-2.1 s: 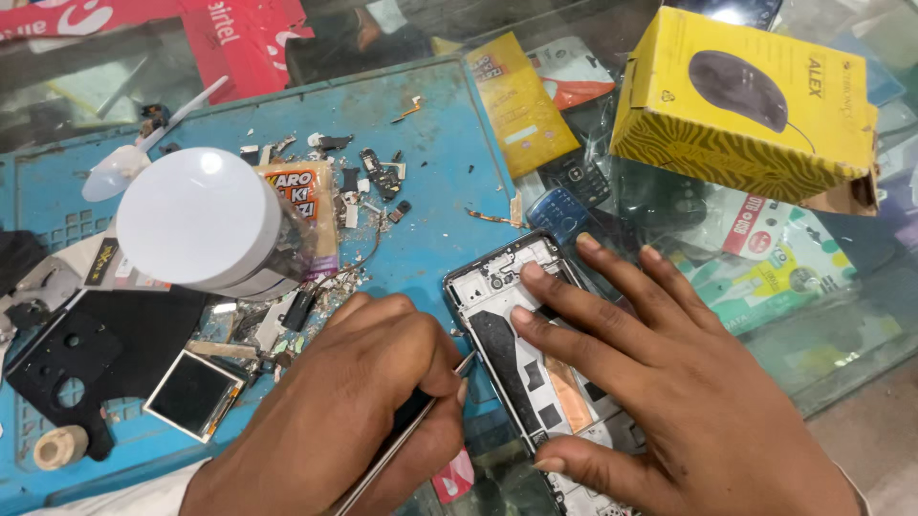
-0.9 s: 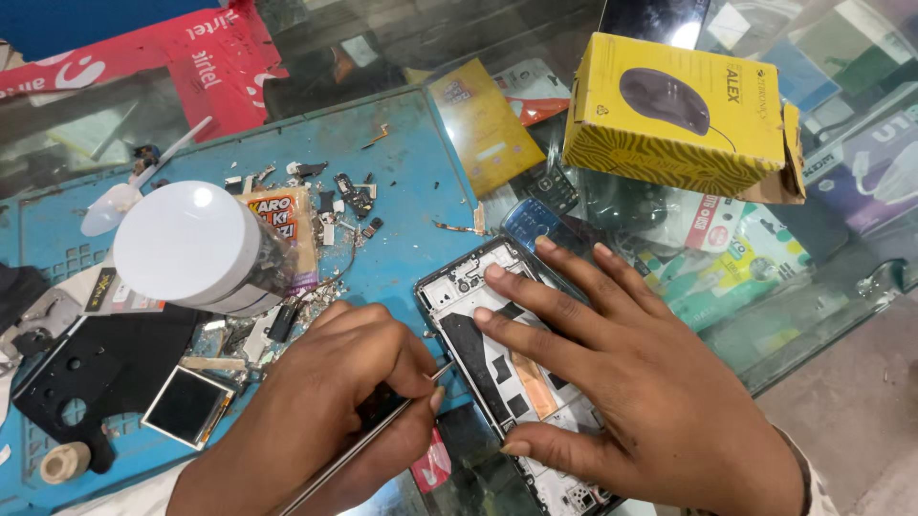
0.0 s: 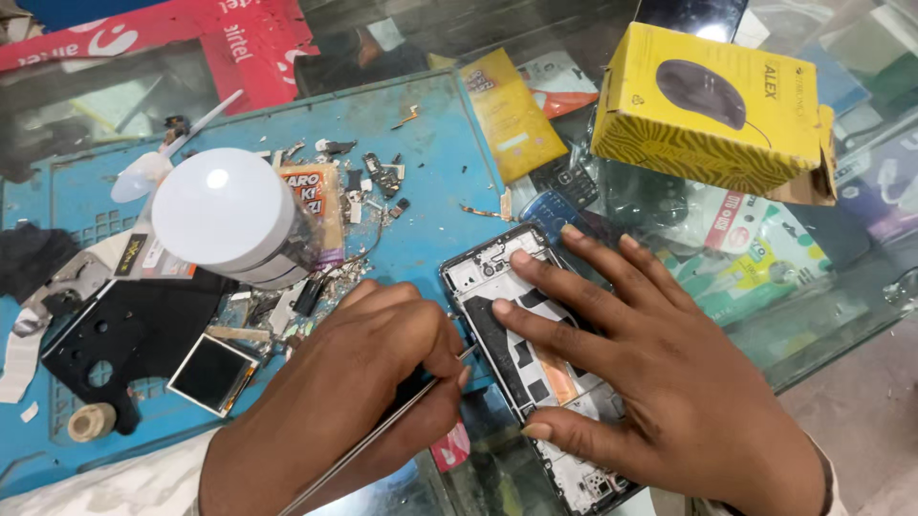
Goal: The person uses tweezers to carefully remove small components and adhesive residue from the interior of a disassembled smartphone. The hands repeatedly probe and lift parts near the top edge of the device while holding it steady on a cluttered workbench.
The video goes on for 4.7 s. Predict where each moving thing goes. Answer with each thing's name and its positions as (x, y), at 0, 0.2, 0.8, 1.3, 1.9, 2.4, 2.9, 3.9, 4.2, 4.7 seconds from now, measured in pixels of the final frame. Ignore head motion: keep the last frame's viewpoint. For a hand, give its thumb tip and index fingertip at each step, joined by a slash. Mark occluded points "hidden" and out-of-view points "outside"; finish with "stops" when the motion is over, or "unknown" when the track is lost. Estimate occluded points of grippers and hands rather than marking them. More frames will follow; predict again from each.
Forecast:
metal tweezers: (367, 439) (378, 431) (385, 423) (394, 435) (374, 416) (376, 418) (368, 424) (385, 435) (387, 440) (379, 428)
left hand: (456, 397)/(433, 383) (456, 393)/(434, 379) (455, 385)/(428, 364) (442, 419)/(429, 383) (448, 393)/(421, 378) (451, 396)/(417, 383) (446, 390)/(421, 373) (458, 394)/(442, 375) (458, 394)/(442, 375) (455, 384)/(440, 360)

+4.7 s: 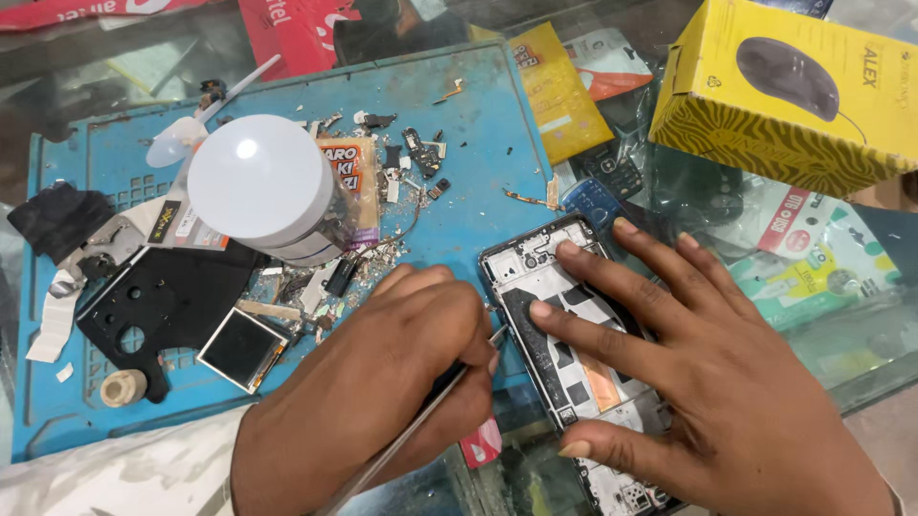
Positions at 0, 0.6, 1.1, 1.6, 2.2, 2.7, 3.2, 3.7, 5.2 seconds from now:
metal tweezers: (409, 430) (420, 440) (423, 444) (420, 434) (426, 447) (434, 437) (434, 433) (431, 436) (423, 440)
left hand: (490, 385)/(477, 360) (494, 390)/(479, 370) (501, 417)/(473, 396) (498, 374)/(481, 354) (494, 397)/(476, 374) (495, 412)/(475, 380) (490, 402)/(472, 379) (492, 399)/(474, 375) (499, 419)/(473, 400)

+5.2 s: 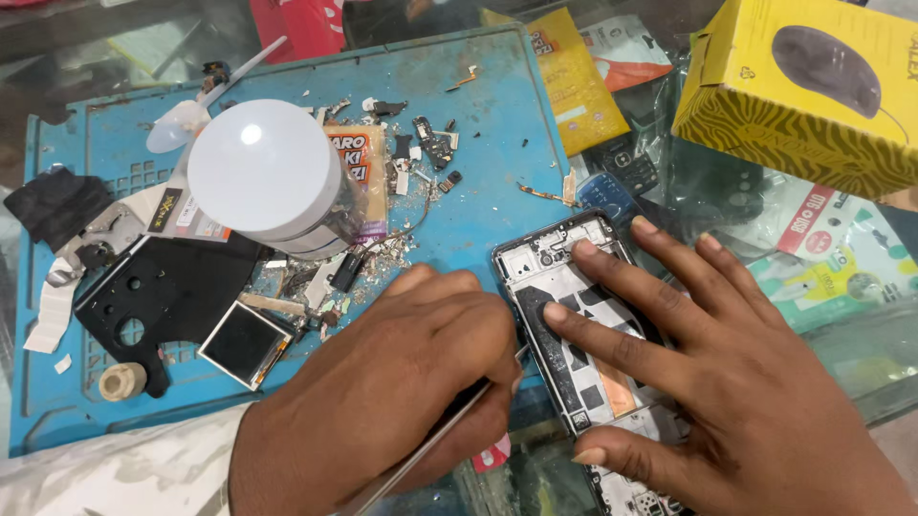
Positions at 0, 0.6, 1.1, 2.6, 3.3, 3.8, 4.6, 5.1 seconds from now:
metal tweezers: (432, 440) (418, 431) (396, 426) (395, 430) (392, 430) (395, 415) (402, 433) (400, 437)
left hand: (510, 420)/(484, 400) (513, 389)/(494, 355) (499, 382)/(491, 342) (497, 401)/(470, 380) (504, 408)/(470, 382) (498, 374)/(476, 358) (496, 404)/(482, 377) (494, 401)/(477, 378)

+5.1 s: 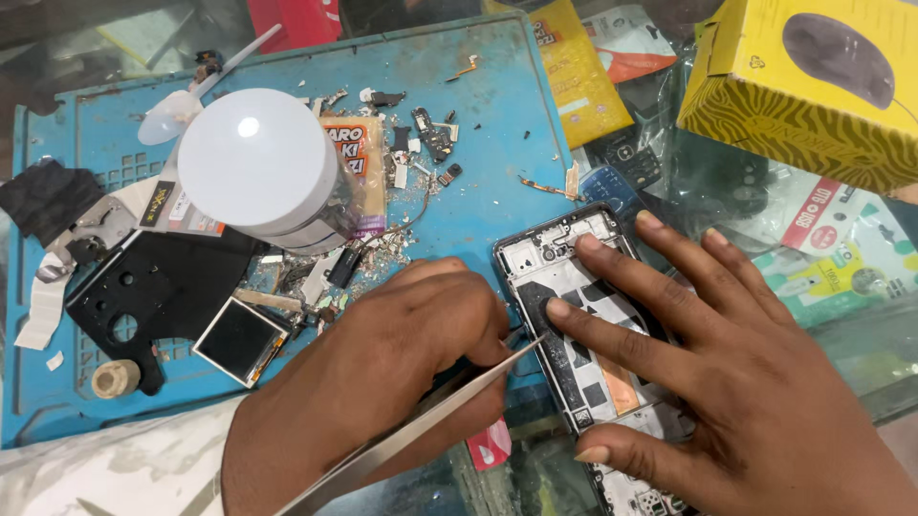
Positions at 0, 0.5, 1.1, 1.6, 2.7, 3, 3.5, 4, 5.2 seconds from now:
metal tweezers: (402, 437) (402, 438) (412, 434) (413, 433) (391, 443) (392, 449) (403, 456) (409, 469) (401, 468)
left hand: (498, 401)/(480, 376) (505, 403)/(485, 375) (503, 401)/(477, 379) (512, 401)/(478, 376) (470, 402)/(518, 335) (473, 395)/(512, 337) (478, 402)/(514, 340) (480, 418)/(516, 345) (480, 400)/(517, 333)

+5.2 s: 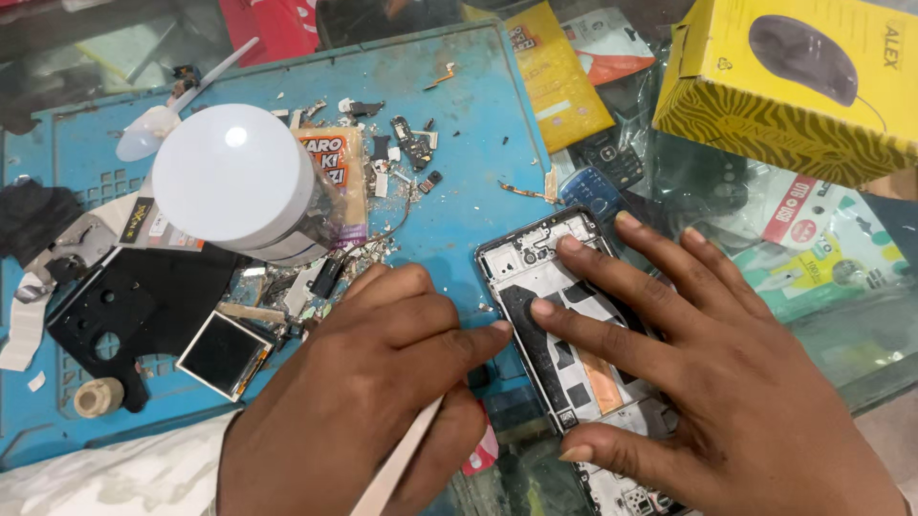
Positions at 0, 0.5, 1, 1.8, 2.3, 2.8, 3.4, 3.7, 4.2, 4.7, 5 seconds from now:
metal tweezers: (389, 476) (368, 469) (378, 461) (351, 459) (362, 452) (371, 458) (378, 472) (391, 488) (387, 487) (388, 455) (383, 442)
left hand: (465, 406)/(500, 339) (460, 415)/(497, 383) (454, 406)/(497, 350) (449, 377)/(477, 339) (461, 359)/(480, 318) (467, 414)/(449, 379) (496, 434)/(469, 409) (499, 441)/(477, 423) (487, 447)/(469, 420) (484, 402)/(459, 378) (481, 372)/(454, 352)

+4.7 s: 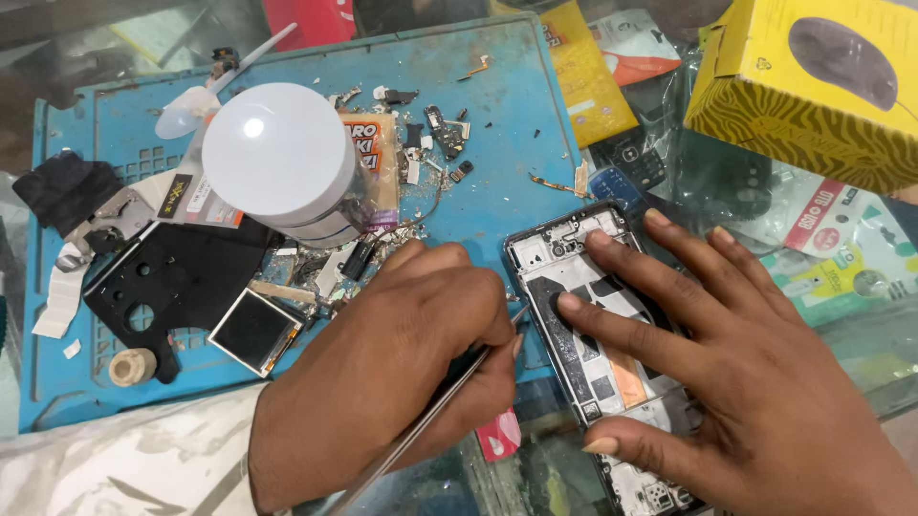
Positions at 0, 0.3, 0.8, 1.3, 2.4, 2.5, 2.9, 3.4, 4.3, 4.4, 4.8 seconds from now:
metal tweezers: (413, 433) (407, 420) (440, 455) (452, 462) (406, 426) (410, 429) (443, 423) (435, 424) (421, 425) stops
left hand: (508, 386)/(486, 360) (505, 357)/(480, 335) (513, 383)/(487, 359) (514, 374)/(507, 345) (506, 375)/(486, 353) (507, 380)/(487, 357) (512, 369)/(488, 355) (514, 356)/(490, 342) (517, 350)/(492, 343) (509, 365)/(488, 355) (516, 363)/(495, 353)

